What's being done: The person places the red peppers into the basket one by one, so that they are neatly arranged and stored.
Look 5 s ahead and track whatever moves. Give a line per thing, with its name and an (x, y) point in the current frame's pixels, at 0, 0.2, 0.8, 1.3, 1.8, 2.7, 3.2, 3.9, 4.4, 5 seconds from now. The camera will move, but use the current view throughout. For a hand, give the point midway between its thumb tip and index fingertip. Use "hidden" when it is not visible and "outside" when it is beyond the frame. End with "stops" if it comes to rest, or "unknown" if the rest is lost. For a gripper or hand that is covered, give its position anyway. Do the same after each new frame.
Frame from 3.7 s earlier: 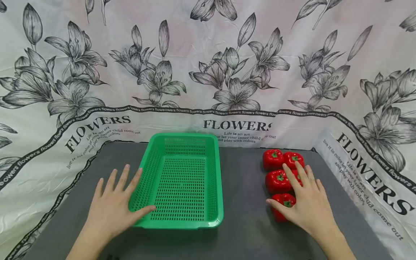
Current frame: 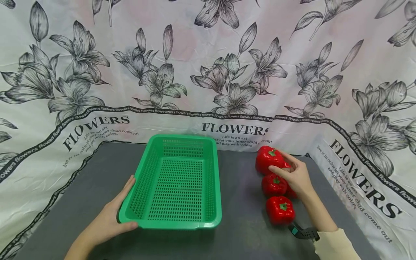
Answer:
red bell pepper: (270, 160) (258, 152) (225, 138) (195, 128) (176, 132) (164, 149) (163, 154) stops
right hand: (276, 157) (265, 148) (233, 135) (202, 124) (184, 128) (172, 145) (170, 151) (170, 153) (169, 153) (169, 149)

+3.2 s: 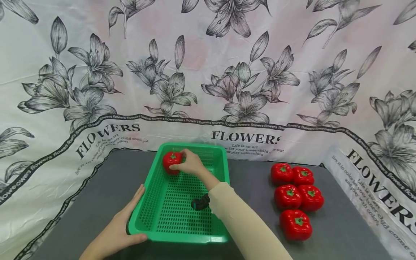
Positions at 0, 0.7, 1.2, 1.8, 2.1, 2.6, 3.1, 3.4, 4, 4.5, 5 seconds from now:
right hand: (179, 159) (179, 162) (178, 162) (178, 158) (179, 156) (180, 145) (204, 144) (235, 145) (280, 159) (312, 176) (323, 190)

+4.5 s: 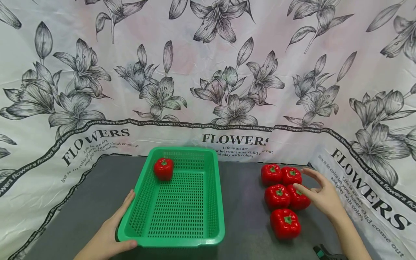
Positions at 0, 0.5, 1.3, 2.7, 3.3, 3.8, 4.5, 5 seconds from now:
red bell pepper: (298, 197) (298, 197) (300, 196) (303, 196) (304, 177) (286, 162) (247, 143) (224, 136)
right hand: (299, 175) (310, 188) (304, 194) (308, 192) (312, 176) (294, 160) (256, 140) (233, 132)

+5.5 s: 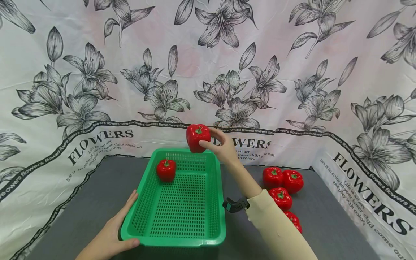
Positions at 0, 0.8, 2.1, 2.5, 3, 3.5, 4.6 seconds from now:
red bell pepper: (198, 138) (183, 161) (186, 170) stops
right hand: (207, 135) (189, 157) (193, 167) (193, 168) (193, 167) (201, 156) (297, 167)

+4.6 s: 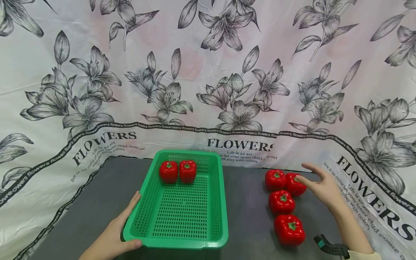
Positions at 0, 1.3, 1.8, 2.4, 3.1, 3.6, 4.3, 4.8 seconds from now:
red bell pepper: (296, 184) (296, 184) (296, 184) (295, 183) (303, 175) (286, 159) (236, 145) (192, 144)
right hand: (300, 170) (304, 183) (303, 182) (301, 182) (310, 172) (293, 157) (244, 141) (201, 140)

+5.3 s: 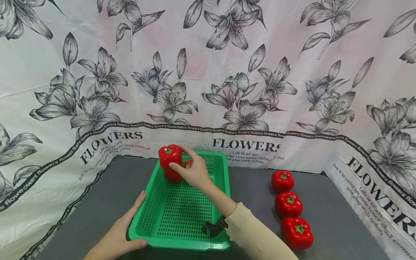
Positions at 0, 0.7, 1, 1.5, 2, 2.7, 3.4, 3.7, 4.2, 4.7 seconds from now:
red bell pepper: (170, 158) (166, 177) (169, 183) (171, 187) stops
right hand: (179, 153) (173, 174) (176, 178) (178, 186) (177, 182) (205, 170) (294, 196) (304, 209) (311, 218) (303, 229)

